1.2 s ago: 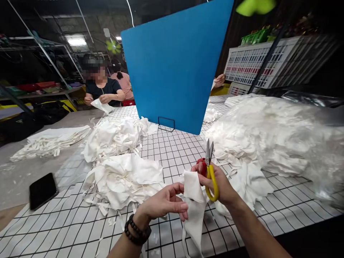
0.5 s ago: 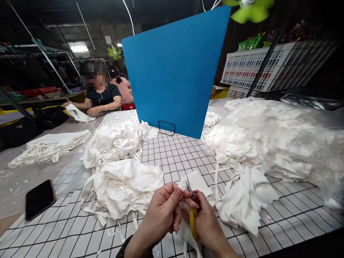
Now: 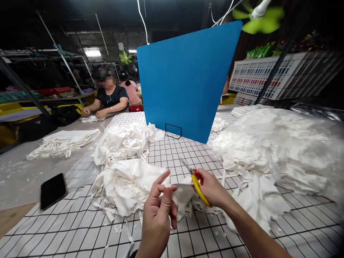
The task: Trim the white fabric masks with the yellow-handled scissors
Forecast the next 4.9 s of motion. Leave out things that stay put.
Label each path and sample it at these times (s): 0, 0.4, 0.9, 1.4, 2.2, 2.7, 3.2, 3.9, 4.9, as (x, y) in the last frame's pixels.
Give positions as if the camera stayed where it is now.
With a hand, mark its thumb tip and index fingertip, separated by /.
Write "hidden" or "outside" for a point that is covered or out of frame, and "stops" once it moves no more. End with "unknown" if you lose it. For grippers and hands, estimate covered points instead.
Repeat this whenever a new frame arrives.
yellow and red handled scissors: (195, 179) (215, 210) (209, 223) (212, 226) (225, 212) (258, 209) (213, 215) (221, 206) (239, 172)
white fabric mask: (183, 195) (191, 200) (191, 198) (191, 199) (196, 202) (169, 180) (153, 180) stops
white fabric mask: (261, 201) (261, 201) (261, 201) (261, 201) (261, 201) (261, 201) (261, 201) (223, 183) (223, 184)
left hand: (172, 187)/(177, 193) (177, 197)/(181, 202) (186, 210)/(191, 219) (188, 213)/(193, 221) (191, 208)/(193, 213) (156, 164)/(152, 164) (208, 191)/(209, 201) (197, 206)/(196, 192) (215, 156)/(205, 162)
right hand: (192, 182)/(193, 179) (205, 220)/(214, 210) (201, 241)/(210, 221) (203, 243)/(215, 228) (215, 222)/(221, 219) (254, 212)/(251, 205) (222, 221)/(220, 218) (226, 216)/(223, 210) (235, 172)/(240, 171)

